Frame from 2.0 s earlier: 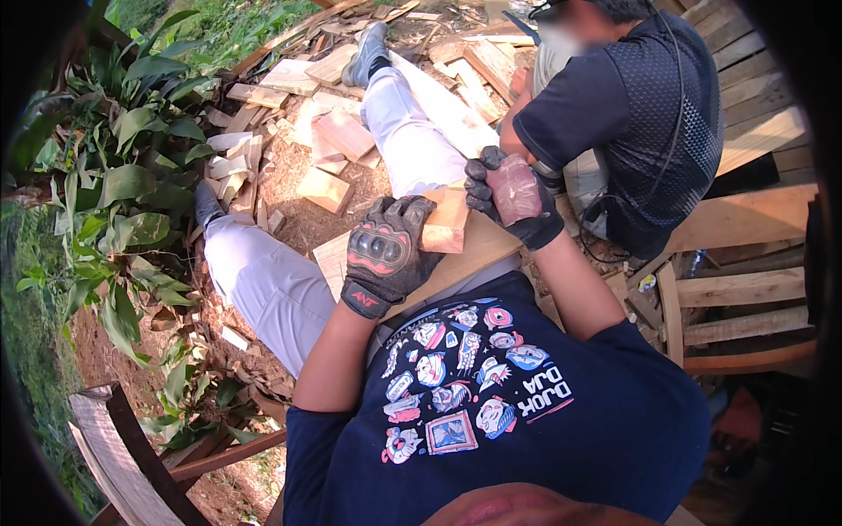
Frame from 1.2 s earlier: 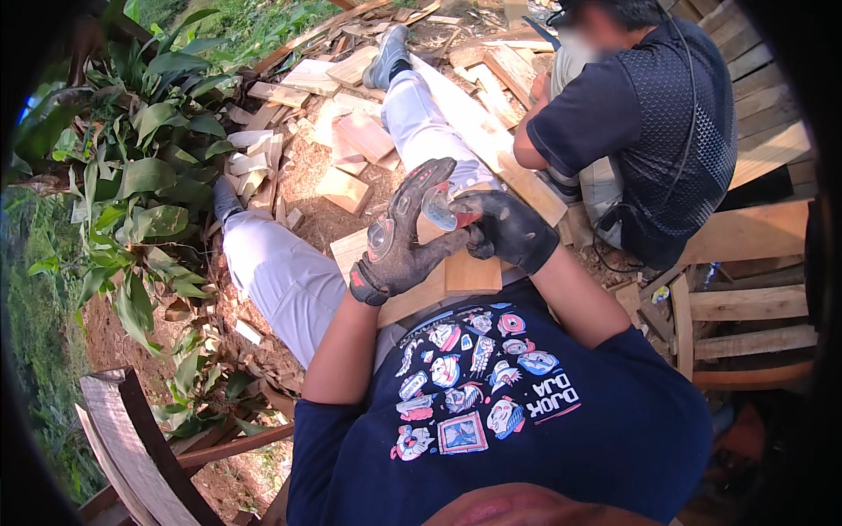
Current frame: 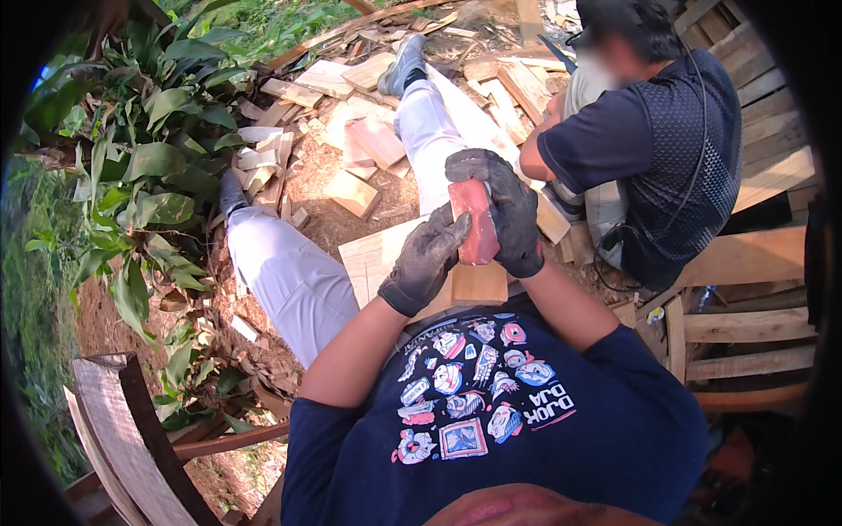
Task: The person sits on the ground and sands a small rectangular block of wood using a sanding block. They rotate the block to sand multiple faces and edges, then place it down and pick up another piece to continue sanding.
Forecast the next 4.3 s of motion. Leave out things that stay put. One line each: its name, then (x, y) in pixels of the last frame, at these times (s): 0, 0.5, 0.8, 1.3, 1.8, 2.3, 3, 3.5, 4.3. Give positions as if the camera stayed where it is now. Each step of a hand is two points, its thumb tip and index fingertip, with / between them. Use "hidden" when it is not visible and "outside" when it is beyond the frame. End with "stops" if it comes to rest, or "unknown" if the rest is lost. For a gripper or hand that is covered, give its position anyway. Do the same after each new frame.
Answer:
small rectangular wood block: (479, 281) (479, 281) (491, 247) (493, 252) (484, 248) (493, 256) (484, 247) (477, 245) (484, 246)
folded reddish sandpaper: (474, 221) (491, 223) (520, 213) (526, 226) (482, 221) (511, 238) (511, 242) (495, 226) (500, 227)
left hand: (458, 221)/(470, 203) (492, 244)/(472, 206) (508, 284)/(475, 214) (497, 306)/(484, 225) (478, 290)/(467, 217) (492, 290)/(481, 224) (476, 282)/(479, 231) (476, 278)/(474, 227) (477, 281)/(478, 233)
right hand: (458, 209)/(462, 169) (471, 210)/(466, 183) (500, 165)/(499, 176) (507, 197)/(505, 204) (474, 195)/(476, 191) (492, 198)/(496, 196) (499, 192)/(489, 195) (495, 202)/(486, 190) (483, 201)/(486, 193)

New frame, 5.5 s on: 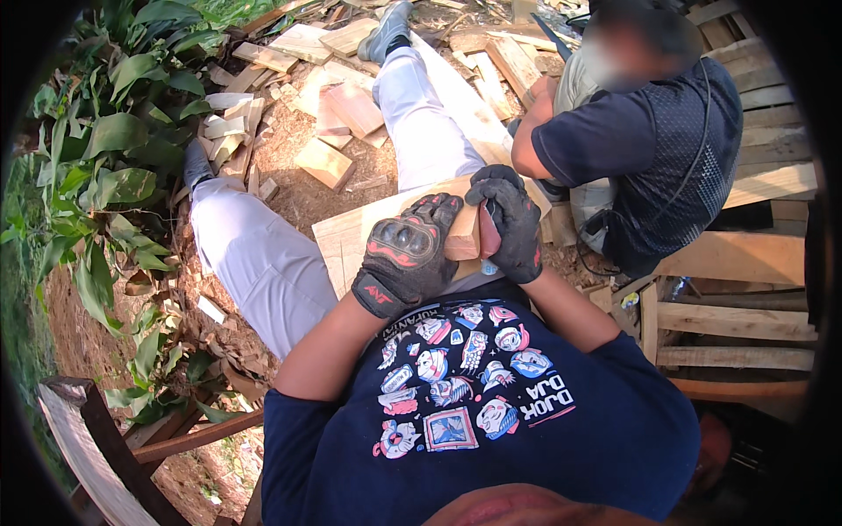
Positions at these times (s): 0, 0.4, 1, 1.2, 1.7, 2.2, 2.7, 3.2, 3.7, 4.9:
small rectangular wood block: (463, 226) (469, 222) (469, 227) (468, 225) (467, 223) (458, 189) (449, 161) (455, 163) (460, 165) (446, 159)
folded reddish sandpaper: (488, 234) (503, 216) (491, 232) (490, 230) (488, 210) (513, 229) (501, 254) (496, 250) (494, 243) (502, 239)
left hand: (454, 254)/(455, 201) (457, 256)/(458, 204) (458, 256)/(459, 206) (458, 255)/(455, 203) (459, 255)/(455, 204) (444, 244)/(460, 193) (439, 216)/(455, 166) (433, 222)/(460, 175) (434, 223)/(459, 174) (430, 215)/(446, 160)
right hand: (479, 204)/(475, 192) (490, 191)/(490, 188) (472, 202)/(469, 181) (470, 187)/(463, 165) (475, 177)/(471, 164) (498, 185)/(489, 169) (488, 202)/(482, 170) (487, 194)/(485, 177) (489, 189)/(485, 178) (476, 188)/(467, 189)

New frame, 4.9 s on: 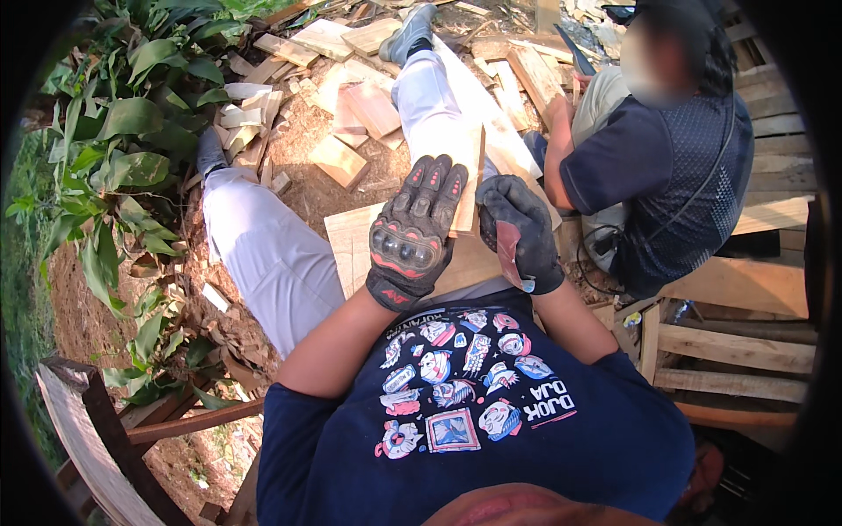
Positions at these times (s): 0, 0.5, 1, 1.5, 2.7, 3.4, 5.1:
small rectangular wood block: (460, 168) (465, 207) (469, 243) (460, 225) (464, 216) (464, 224) (450, 231)
folded reddish sandpaper: (510, 252) (512, 230) (469, 208) (484, 191) hidden (465, 183) (480, 209)
left hand: (441, 223)/(461, 170) (450, 247)/(465, 197) (463, 266)/(465, 219) (447, 253)/(448, 209) (458, 241)/(448, 206) (463, 251)/(449, 205) (443, 260)/(435, 209)
right hand: (489, 199)/(479, 200) (497, 171)/(493, 171) (470, 195)/(467, 186) (472, 175)/(504, 162) (496, 199)/(483, 177) (487, 194)/(473, 177) (483, 227)/(480, 205)

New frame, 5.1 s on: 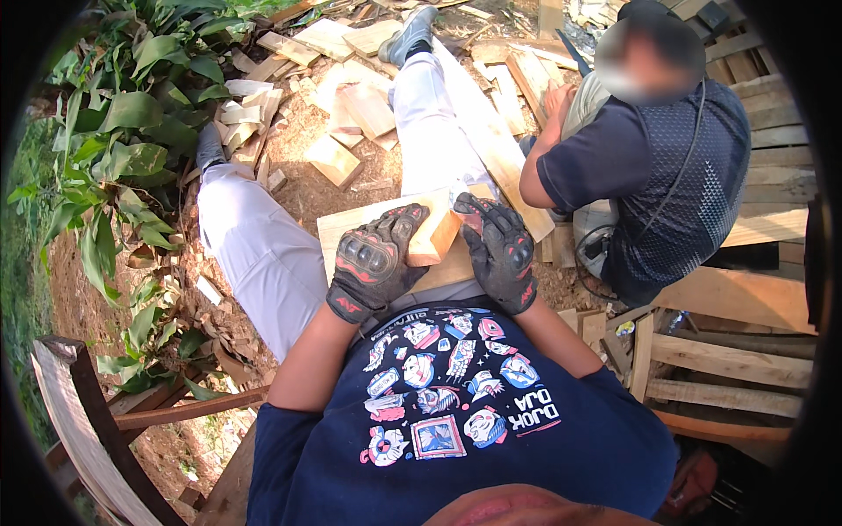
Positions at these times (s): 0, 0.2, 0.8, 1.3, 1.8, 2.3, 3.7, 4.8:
small rectangular wood block: (434, 231) (435, 245) (430, 243) (431, 232) (422, 225) (424, 230) (433, 229) (417, 222)
folded reddish sandpaper: (464, 210) (453, 230) (448, 231) (456, 200) (449, 184) (440, 192) (444, 195) (439, 184)
left hand: (427, 261)/(419, 209) (426, 265)/(422, 217) (427, 265)/(419, 214) (428, 256)/(415, 209) (422, 247)/(408, 204) (424, 249)/(408, 208) (427, 256)/(414, 211) (425, 238)/(408, 210)
right hand: (467, 229)/(464, 206) (455, 236)/(448, 215) (455, 235)/(447, 214) (450, 225)/(445, 207) (456, 215)/(438, 198) (461, 221)/(440, 194) (475, 212)/(444, 194) (457, 218)/(433, 183)

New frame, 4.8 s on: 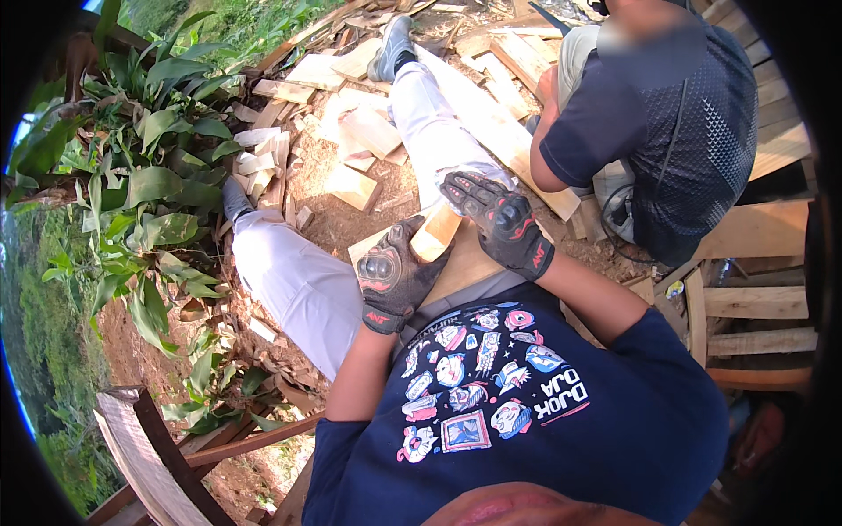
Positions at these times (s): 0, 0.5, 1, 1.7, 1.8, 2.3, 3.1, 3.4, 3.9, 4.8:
small rectangular wood block: (435, 231) (424, 244) (448, 232) (432, 233) (436, 233) (462, 258) (465, 245) (455, 254) (460, 240) (463, 246)
folded reddish sandpaper: (446, 191) (414, 212) (453, 185) (455, 210) (464, 204) (457, 221) (465, 193) (449, 209) (463, 191) (466, 189)
left hand: (447, 245)/(424, 222) (443, 249)/(421, 221) (445, 258)/(422, 221) (455, 252)/(417, 222) (455, 258)/(418, 222) (469, 280)/(443, 236) (468, 274)/(436, 237) stops
right hand: (472, 219)/(440, 191) (465, 232)/(427, 211) (480, 215)/(444, 196) (486, 219)/(454, 199) (491, 215)/(461, 198) (499, 238)/(469, 220) (494, 223)/(468, 203) (491, 234)/(459, 214) (491, 216)/(463, 196) (494, 223)/(464, 201)

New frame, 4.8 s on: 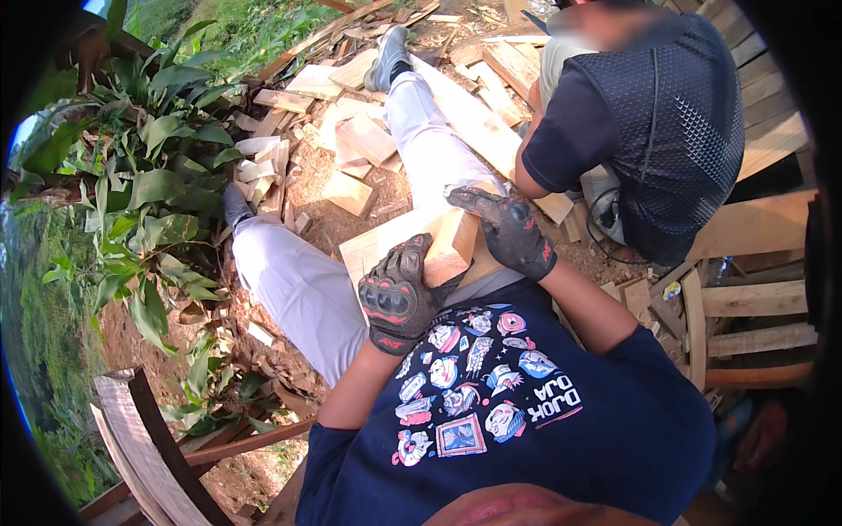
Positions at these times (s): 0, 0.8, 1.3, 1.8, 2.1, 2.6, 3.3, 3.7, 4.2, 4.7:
folded reddish sandpaper: (454, 192) (460, 199) (466, 199) (478, 207) (473, 200) (459, 195) (458, 191) (462, 198) stops
right hand: (483, 224)/(452, 203) (470, 213)/(448, 198) (490, 206)/(463, 193) (488, 215)/(481, 208) (487, 210)/(478, 198) (482, 209)/(466, 190) (478, 209)/(461, 193) (476, 209)/(468, 199) (478, 208)/(467, 196) (478, 209)/(465, 193)

